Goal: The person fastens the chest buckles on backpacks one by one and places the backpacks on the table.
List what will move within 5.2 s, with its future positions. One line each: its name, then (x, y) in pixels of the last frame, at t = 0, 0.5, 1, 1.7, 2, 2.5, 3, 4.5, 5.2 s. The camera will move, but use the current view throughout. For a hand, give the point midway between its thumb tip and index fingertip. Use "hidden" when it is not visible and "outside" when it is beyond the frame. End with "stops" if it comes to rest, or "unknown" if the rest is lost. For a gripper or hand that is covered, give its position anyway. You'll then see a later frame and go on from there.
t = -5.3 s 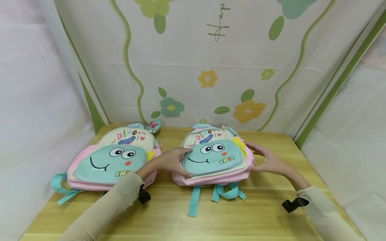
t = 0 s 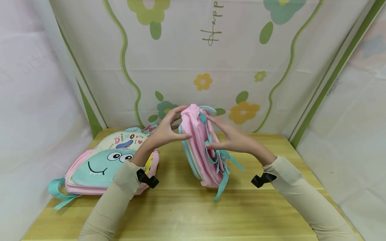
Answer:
pink and teal dinosaur backpack: (203, 147) (201, 148) (202, 153) (201, 157) (202, 159) (205, 160) (206, 159) (222, 160) (223, 160)
left hand: (189, 121) (182, 125) (177, 136) (174, 148) (174, 153) (175, 160) (176, 166) (196, 168) (223, 156)
right hand: (206, 130) (207, 141) (211, 156) (226, 169) (229, 173) (232, 172) (233, 172) unknown

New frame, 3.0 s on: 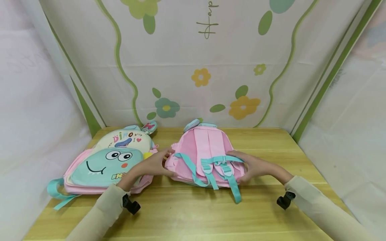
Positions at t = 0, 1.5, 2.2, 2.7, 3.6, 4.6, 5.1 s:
pink and teal dinosaur backpack: (206, 157) (222, 157) stops
left hand: (175, 164) (196, 165) (222, 152) (234, 159) stops

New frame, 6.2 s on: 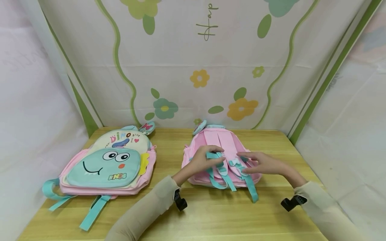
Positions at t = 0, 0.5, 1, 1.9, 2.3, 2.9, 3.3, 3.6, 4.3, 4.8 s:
left hand: (225, 157) (221, 157) (220, 156) (219, 158) stops
right hand: (241, 163) (237, 162) (236, 163) (237, 163) (236, 162) (227, 162) stops

